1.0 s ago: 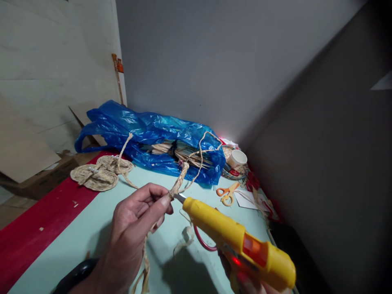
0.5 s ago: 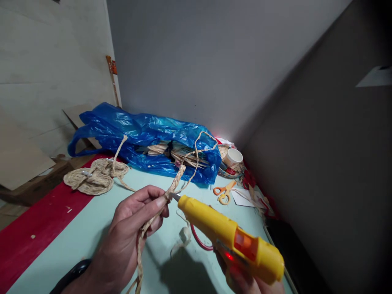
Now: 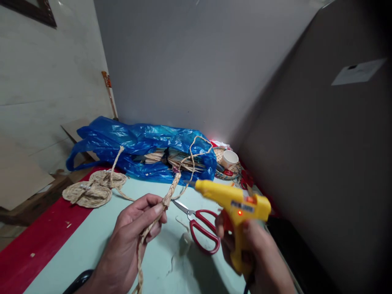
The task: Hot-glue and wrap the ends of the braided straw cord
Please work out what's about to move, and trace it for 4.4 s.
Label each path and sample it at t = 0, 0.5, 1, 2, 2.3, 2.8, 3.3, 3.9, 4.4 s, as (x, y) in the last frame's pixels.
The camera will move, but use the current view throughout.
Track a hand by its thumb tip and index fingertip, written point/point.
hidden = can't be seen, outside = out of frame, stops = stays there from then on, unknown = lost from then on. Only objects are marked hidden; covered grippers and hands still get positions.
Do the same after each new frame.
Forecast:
yellow hot glue gun: (238, 208) (246, 213) (248, 212) (248, 216) stops
short braided straw cord: (166, 202) (176, 212) (185, 219) (193, 228) (194, 229) (195, 248) (186, 254) (191, 243) (194, 239)
left hand: (169, 202)/(163, 204) (178, 215)/(171, 214) (187, 225)/(181, 221) (193, 231)/(190, 237) (192, 235)/(193, 229) (191, 227)/(198, 225) (196, 239)/(200, 223) (194, 235)/(188, 215) (195, 248)/(186, 217)
right hand: (243, 206)/(219, 215) (245, 208)/(237, 211) (244, 212)/(241, 214) (192, 230)/(198, 235) (200, 232)/(200, 238) (204, 244)/(191, 237) (198, 249)/(187, 241) (200, 232)/(197, 224) (206, 235)/(205, 236)

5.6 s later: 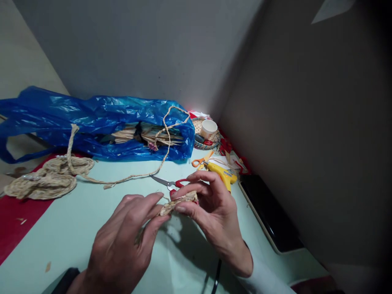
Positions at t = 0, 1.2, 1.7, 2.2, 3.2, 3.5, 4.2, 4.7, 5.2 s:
short braided straw cord: (173, 205) (177, 206) (171, 201) (170, 202) (168, 202) (170, 207) (172, 211) (174, 207) (175, 217)
left hand: (159, 208)/(162, 196) (167, 210)/(174, 220) (171, 205)/(169, 223) (173, 201)/(169, 227) (164, 208)/(164, 229) (159, 216)/(170, 216) (172, 206)/(173, 206) (179, 213)/(172, 207) (185, 218)/(185, 212)
right hand: (173, 204)/(191, 182) (195, 181)/(176, 169) (203, 171)/(211, 198) (193, 189)/(180, 178) (204, 167)/(200, 182) (188, 183)/(185, 199) (181, 193)/(183, 201) (178, 197)/(175, 192) (190, 181)/(174, 187)

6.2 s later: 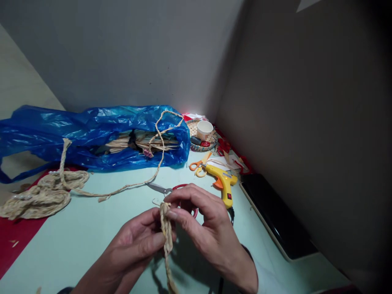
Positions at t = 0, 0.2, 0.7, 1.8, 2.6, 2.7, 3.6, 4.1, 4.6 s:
short braided straw cord: (167, 229) (165, 242) (149, 233) (132, 204) (132, 201) (134, 197) (132, 191) (141, 194) (148, 192)
left hand: (171, 225)/(178, 206) (168, 222)/(175, 210) (159, 209)/(157, 204) (122, 193)/(124, 184) (132, 186)/(131, 183) (138, 189)/(140, 183) (145, 193)/(144, 198) (154, 198)/(152, 208) (157, 202)/(157, 206)
right hand: (165, 210)/(162, 208) (163, 211)/(161, 220) (180, 199)/(183, 216) (172, 208)/(181, 222) (143, 232)/(149, 246) (147, 225)/(152, 242) (156, 223)/(156, 223) (170, 237)/(161, 241) (167, 233)/(153, 233)

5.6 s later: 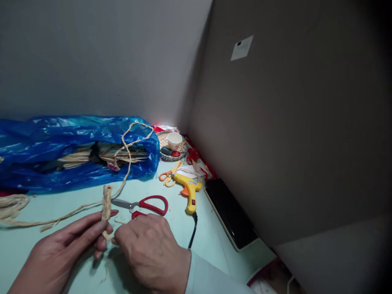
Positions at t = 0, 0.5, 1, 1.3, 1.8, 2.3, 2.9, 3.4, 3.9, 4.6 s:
short braided straw cord: (107, 208) (91, 204) (73, 199) (62, 197) (47, 202) (52, 200) outside outside outside (11, 262)
red-handled scissors: (141, 208) (141, 208) (141, 208) (141, 208) (141, 208) (139, 212) (144, 202) (158, 207) (142, 231) (136, 242)
right hand: (116, 246)/(120, 244) (117, 247)/(124, 245) (96, 281)/(113, 283) (132, 228)/(134, 245) (142, 219)/(141, 236) (146, 209)/(141, 215) (149, 214)/(145, 202) (153, 212)/(156, 198) (125, 249)/(132, 228) (125, 249)/(130, 250)

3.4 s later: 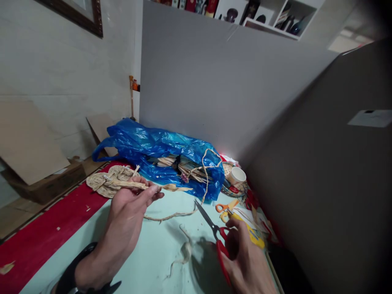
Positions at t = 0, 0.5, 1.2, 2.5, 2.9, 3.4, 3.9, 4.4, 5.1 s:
short braided straw cord: (134, 185) (142, 200) (158, 223) (172, 201) (182, 206) (194, 223) (191, 231) (194, 240) (209, 269)
red-handled scissors: (219, 238) (205, 253) (206, 263) (167, 293) (164, 286) (204, 289) stops
left hand: (163, 183)/(152, 185) (175, 196)/(162, 199) (186, 217)/(177, 223) (184, 209)/(182, 205) (187, 215)/(187, 219) (197, 239)/(194, 236) (194, 238)/(189, 249) (197, 248)/(189, 263) (207, 280)/outside
right hand: (217, 241)/(222, 229) (191, 260)/(200, 245) (198, 262)/(203, 267) outside/(165, 276) (167, 287)/(168, 279) (193, 242)/(182, 266) (192, 251)/(192, 281) (211, 239)/(208, 251) (213, 239)/(211, 247)

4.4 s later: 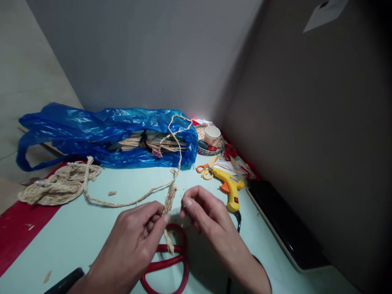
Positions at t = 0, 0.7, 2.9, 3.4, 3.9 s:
short braided straw cord: (168, 207) (181, 228) (186, 215) (184, 216) (182, 216)
left hand: (171, 214)/(167, 231) (180, 240)/(180, 258) unknown
right hand: (182, 199)/(182, 212) (180, 198)/(180, 206) (180, 204)/(179, 211) (203, 174)/(186, 174) (182, 196)/(181, 202)

